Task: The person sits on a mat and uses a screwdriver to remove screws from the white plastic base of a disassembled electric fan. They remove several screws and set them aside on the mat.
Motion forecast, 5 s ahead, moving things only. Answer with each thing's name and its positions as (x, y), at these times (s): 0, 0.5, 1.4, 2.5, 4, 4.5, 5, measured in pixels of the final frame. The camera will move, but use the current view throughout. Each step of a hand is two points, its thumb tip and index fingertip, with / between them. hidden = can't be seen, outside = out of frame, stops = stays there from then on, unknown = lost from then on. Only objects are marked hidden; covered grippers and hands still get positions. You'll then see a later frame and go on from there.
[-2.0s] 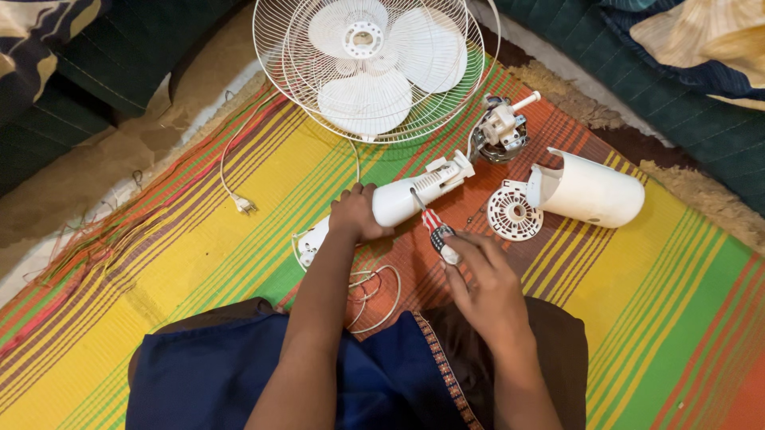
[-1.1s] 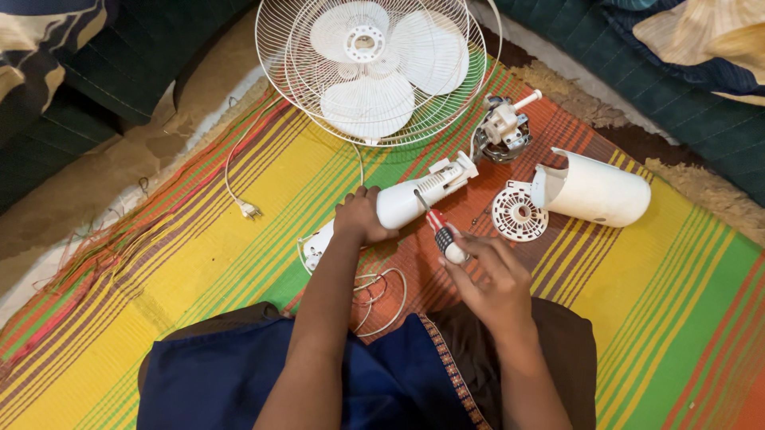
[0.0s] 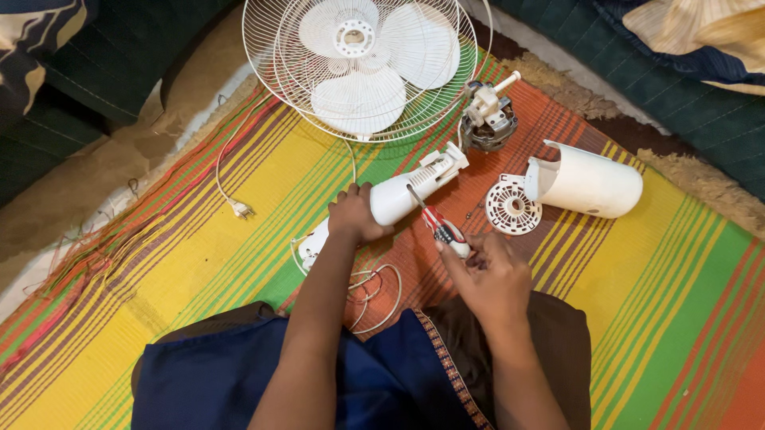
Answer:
right hand: (442, 245)/(471, 247) (439, 241)/(469, 242) (437, 243)/(466, 244) (439, 265)/(447, 244) (442, 253)/(462, 254) (437, 260)/(448, 237) (433, 263)/(455, 238)

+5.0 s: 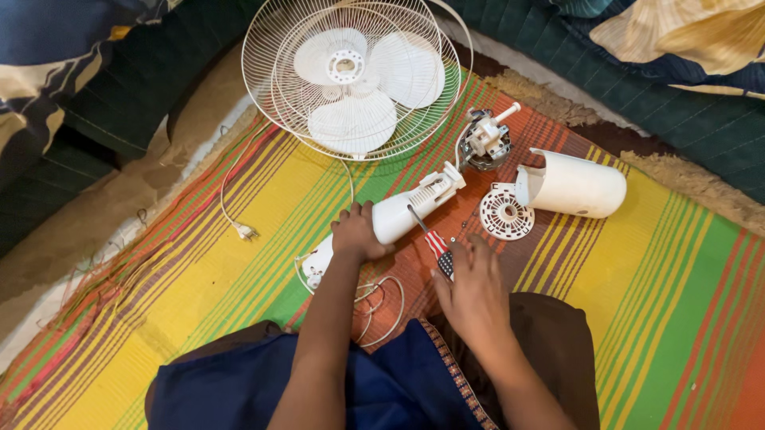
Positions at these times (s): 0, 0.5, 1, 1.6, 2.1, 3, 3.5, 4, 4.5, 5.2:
flag-patterned screwdriver: (435, 244) (436, 238) (429, 238) (449, 252) (441, 240) (426, 235) (428, 243) (425, 237) (448, 254) (465, 283)
right hand: (436, 271)/(455, 246) (438, 257)/(455, 248) (436, 265)/(449, 248) (456, 275)/(468, 253) (449, 262)/(458, 242) (432, 240)/(442, 237) (453, 247)/(433, 247) (422, 267)/(434, 241) (458, 272)/(476, 264) (493, 277)/(488, 276)

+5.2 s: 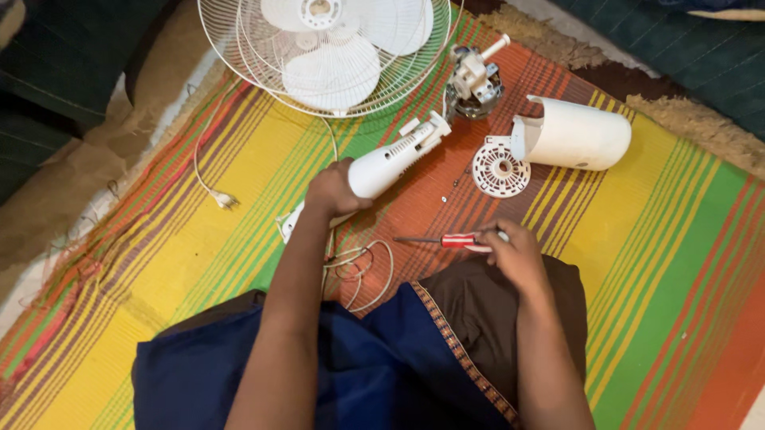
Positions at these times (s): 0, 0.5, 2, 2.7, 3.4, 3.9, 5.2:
flag-patterned screwdriver: (455, 241) (462, 240) (404, 235) (389, 228) (394, 237) (403, 248) (397, 247)
left hand: (368, 206)/(352, 162) (372, 215)/(348, 160) (334, 233)/(310, 195) (339, 233)/(312, 196) (337, 233)/(307, 197) (335, 233)/(307, 196) (344, 229)/(309, 196)
right hand: (485, 234)/(479, 233) (481, 245)/(489, 235) (420, 257)/(420, 241) (399, 250)/(398, 237) (400, 245)/(428, 249) (426, 251)/(407, 262) (402, 281)/(410, 254)

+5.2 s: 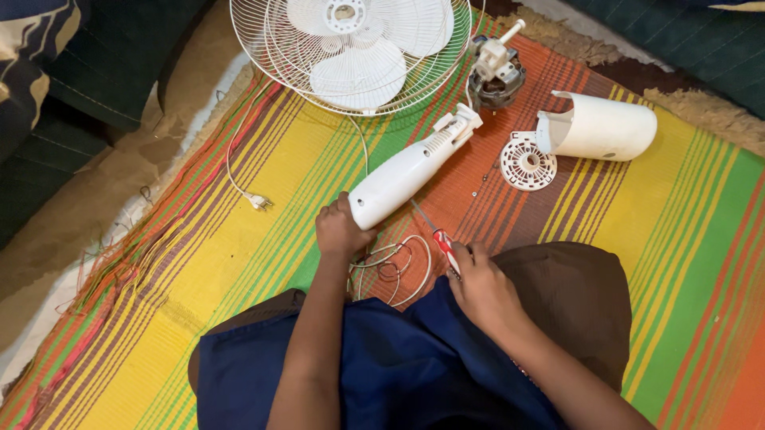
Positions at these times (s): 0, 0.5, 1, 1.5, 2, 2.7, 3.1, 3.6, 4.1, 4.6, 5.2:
flag-patterned screwdriver: (442, 241) (457, 231) (440, 222) (437, 219) (441, 227) (442, 236) (437, 216) (442, 214) (431, 207) (423, 197) (427, 204)
right hand: (449, 274)/(455, 248) (468, 260)/(474, 233) (443, 247)/(452, 219) (455, 253)/(442, 226) (450, 241)/(461, 237) (445, 262)/(464, 235) (455, 248)/(450, 219) (465, 247)/(454, 218) (449, 233)/(443, 205) (426, 202)/(452, 201) (431, 209)/(457, 208)

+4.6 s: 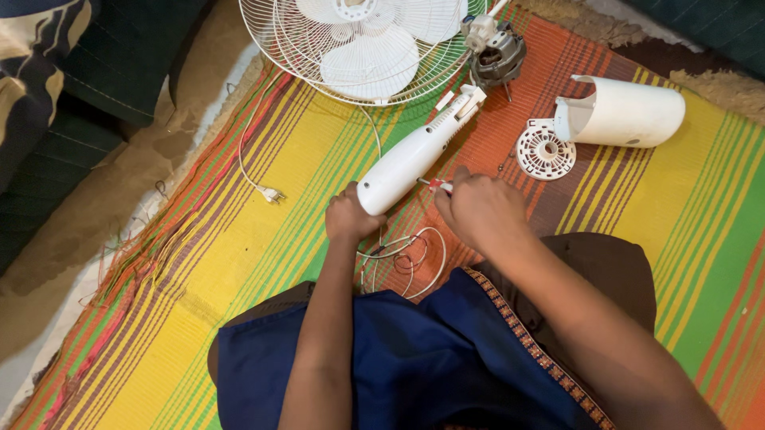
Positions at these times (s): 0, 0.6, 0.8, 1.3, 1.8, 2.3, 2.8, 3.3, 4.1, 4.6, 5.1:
flag-patterned screwdriver: (436, 186) (440, 193) (444, 199) (449, 203) (458, 231) (452, 224) (457, 226) (469, 221) (449, 205) (446, 206) (456, 225)
right hand: (439, 192)/(466, 190) (445, 198)/(471, 197) (442, 212)/(470, 202) (454, 209)/(478, 205) (481, 233)/(464, 252) (465, 254)/(469, 233) (458, 248)/(474, 223) (478, 246)/(486, 218) (455, 229)/(465, 205) (444, 226)/(463, 211) (470, 232)/(464, 248)

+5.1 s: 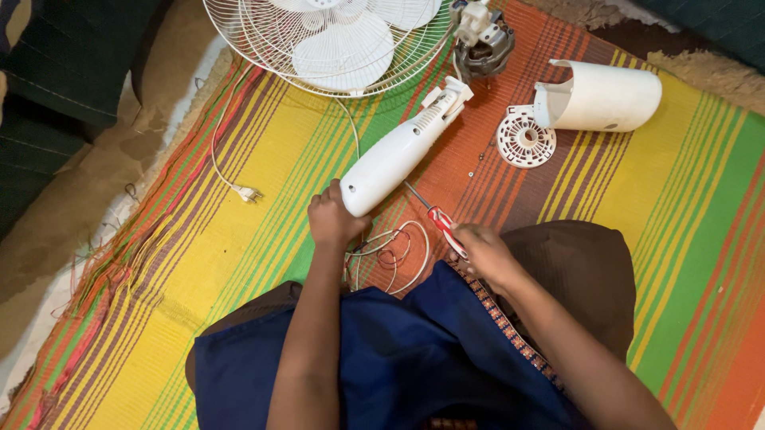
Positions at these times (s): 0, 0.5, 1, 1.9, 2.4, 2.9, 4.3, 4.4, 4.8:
right hand: (455, 227)/(449, 243) (448, 242)/(462, 222) (447, 238)/(457, 231) (444, 245)/(457, 239) (447, 239)/(465, 226) (444, 242)/(457, 237) (448, 238)/(454, 236) (441, 247)/(463, 224) (444, 250)/(458, 243)

